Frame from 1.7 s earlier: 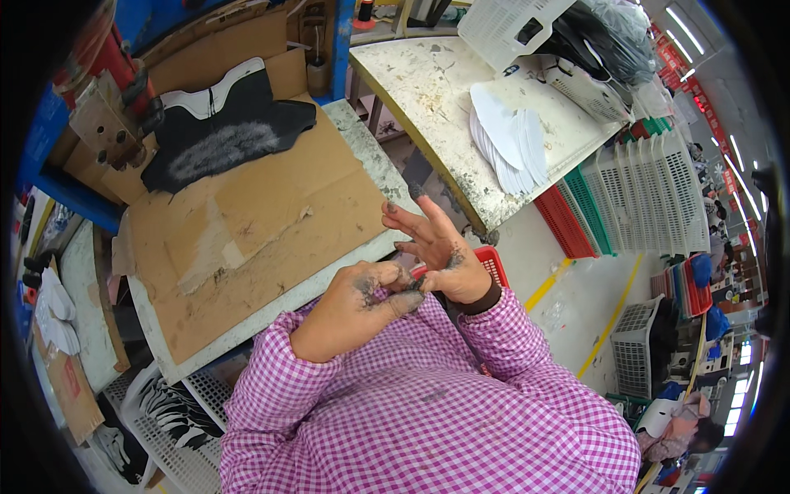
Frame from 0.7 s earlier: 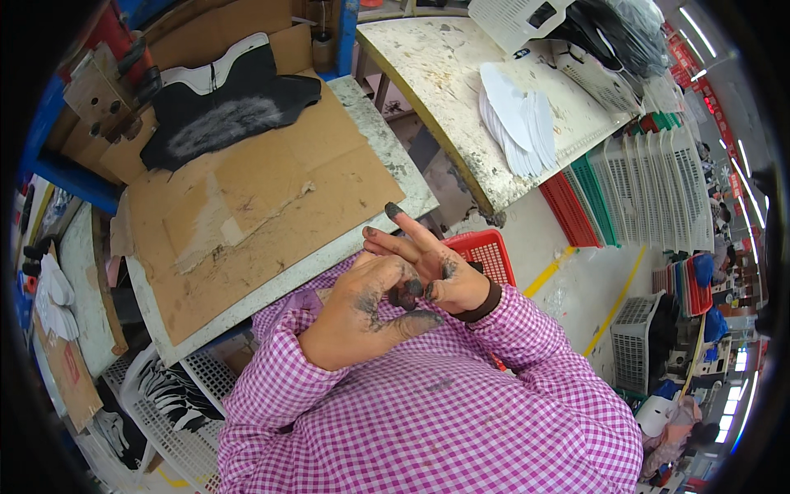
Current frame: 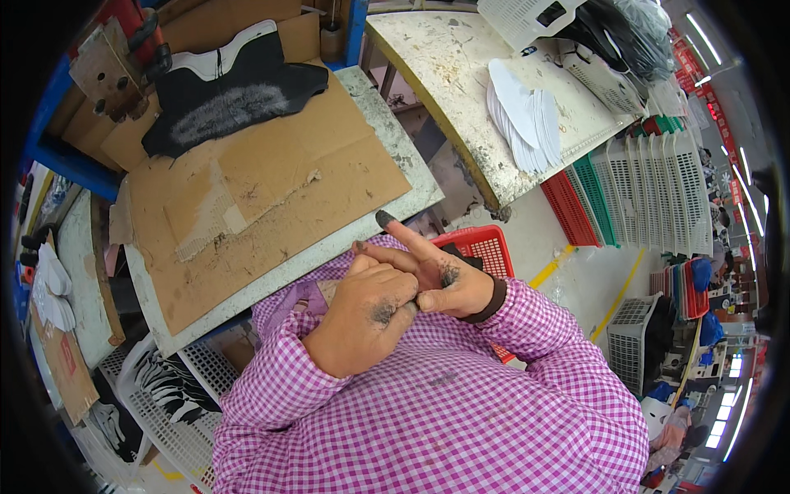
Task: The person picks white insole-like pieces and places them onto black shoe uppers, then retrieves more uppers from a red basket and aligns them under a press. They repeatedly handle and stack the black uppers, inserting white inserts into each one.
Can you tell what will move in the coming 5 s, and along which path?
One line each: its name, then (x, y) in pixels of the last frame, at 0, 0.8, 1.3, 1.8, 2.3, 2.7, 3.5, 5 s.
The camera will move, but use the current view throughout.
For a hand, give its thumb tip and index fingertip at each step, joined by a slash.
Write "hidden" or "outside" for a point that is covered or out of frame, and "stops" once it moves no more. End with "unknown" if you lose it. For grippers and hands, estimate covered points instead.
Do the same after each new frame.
left hand: (412, 309)/(404, 308) (411, 286)/(416, 259) (398, 301)/(405, 278) (398, 287)/(402, 266) (404, 281)/(407, 256) (389, 287)/(387, 273) (394, 263)/(389, 253) (315, 223)/(335, 216)
right hand: (422, 303)/(387, 217) (417, 264)/(348, 240) (412, 289)/(349, 265) (405, 267)/(356, 225) (406, 258)/(349, 251) (393, 270)/(334, 258) (389, 249)/(391, 155) (374, 235)/(380, 224)

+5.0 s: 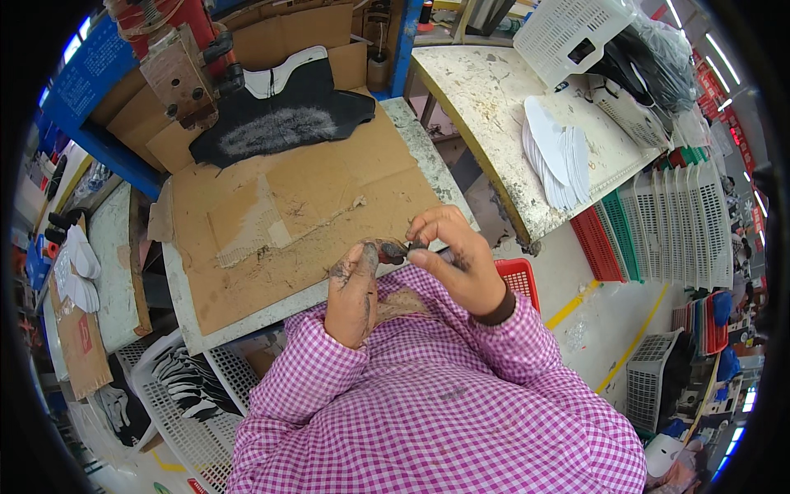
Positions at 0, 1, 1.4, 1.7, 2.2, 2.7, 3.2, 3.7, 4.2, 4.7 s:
left hand: (363, 246)/(382, 240) (387, 260)/(389, 247) (377, 250)/(371, 226) (395, 262)/(393, 242) (394, 261)/(398, 248) (397, 263)/(403, 250) (409, 264)/(412, 251) (409, 266)/(413, 253) (409, 265)/(412, 254) (414, 270)/(419, 260)
right hand: (417, 260)/(423, 251) (421, 259)/(431, 250) (460, 269)/(457, 263) (478, 243)/(476, 241) (476, 232)/(473, 228) (455, 258)/(469, 231) (459, 267)/(471, 239) (446, 267)/(467, 235) (458, 262)/(476, 230) (468, 271)/(477, 241)

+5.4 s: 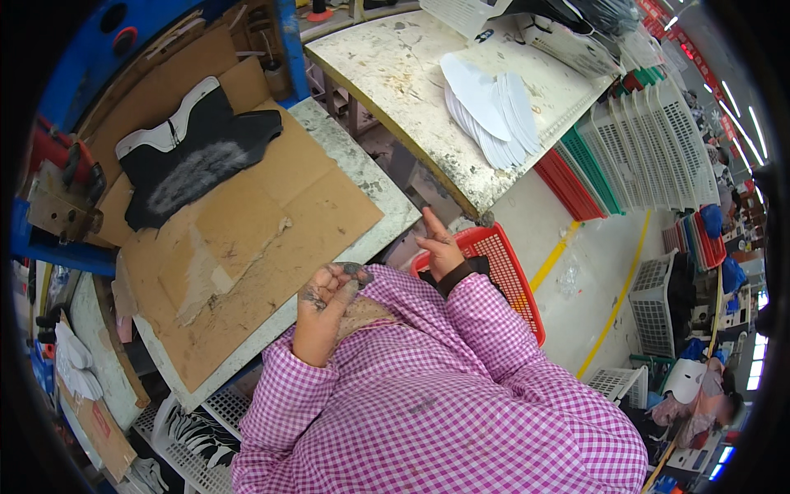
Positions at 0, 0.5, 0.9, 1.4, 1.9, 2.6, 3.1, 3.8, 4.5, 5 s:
left hand: (351, 283)/(352, 273) (355, 286)/(353, 276) (354, 285)/(355, 274) (357, 287)/(357, 275) (351, 285)/(352, 274) (347, 282)/(338, 263) (329, 282)/(321, 263) (328, 302)/(328, 288) (327, 293)/(316, 269) (334, 300)/(327, 287)
right hand: (416, 243)/(422, 208) (410, 259)/(423, 216) (432, 249)/(436, 214) (418, 261)/(430, 222) (418, 257)/(426, 234) (443, 278)/(376, 217) (399, 314)/(341, 274) (400, 329)/(351, 293) unknown

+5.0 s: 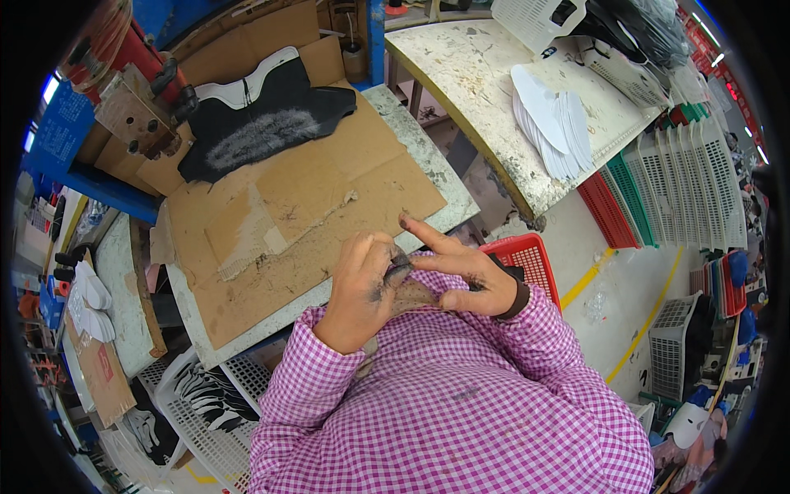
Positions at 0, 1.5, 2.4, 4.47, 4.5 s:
left hand: (395, 272)/(394, 257) (372, 238)/(381, 240) (391, 251)/(389, 226) (346, 247)/(379, 241) (351, 248)/(377, 243)
right hand: (444, 309)/(410, 261) (422, 270)/(414, 238) (407, 262)/(410, 254) (552, 155)/(577, 133) (550, 152)/(575, 132)

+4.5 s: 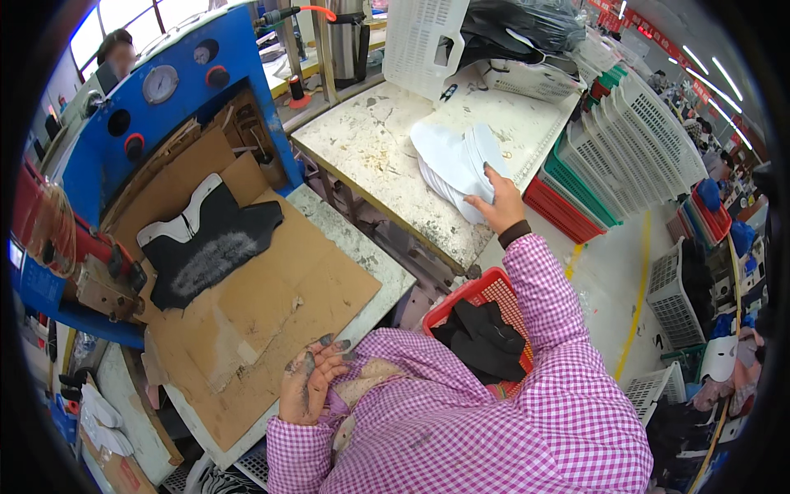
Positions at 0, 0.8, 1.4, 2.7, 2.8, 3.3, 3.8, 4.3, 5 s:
white half-moon insert: (449, 156) (253, 342) (173, 358) (200, 290) (212, 294) (191, 320) (218, 331) (227, 333) (260, 445)
left hand: (303, 351)/(329, 338) (213, 351)/(218, 340) (158, 395)/(155, 396) (167, 326)/(170, 321) (177, 331)/(178, 326) (155, 357)/(155, 350) (190, 351)/(192, 345) (186, 351)/(184, 341) (284, 377)/(297, 361)
right hand: (469, 197)/(488, 166) (333, 330)/(316, 303) (230, 283)/(231, 293) (281, 212)/(281, 219) (293, 221)/(294, 227) (256, 250)/(257, 242) (293, 303)/(282, 288) (311, 289)/(309, 272) (310, 379)/(302, 374)

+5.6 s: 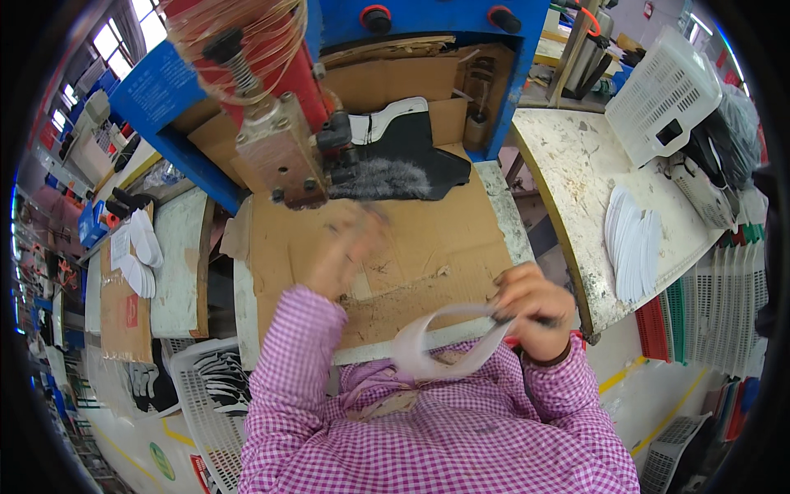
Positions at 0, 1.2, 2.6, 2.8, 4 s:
black shoe upper with white trim: (389, 161) (376, 304) (340, 293) (339, 293) (322, 293)
white half-moon insert: (426, 348) (507, 327) (335, 315) (334, 315) (355, 329)
left hand: (354, 225)/(364, 218) (329, 227)/(318, 203) (359, 334)/(347, 304) (360, 335)/(347, 305) (367, 325)/(364, 315)
right hand: (497, 329)/(504, 322) (542, 328)/(549, 318) (373, 330)/(360, 317) (369, 329)/(359, 318) (371, 344)/(365, 335)

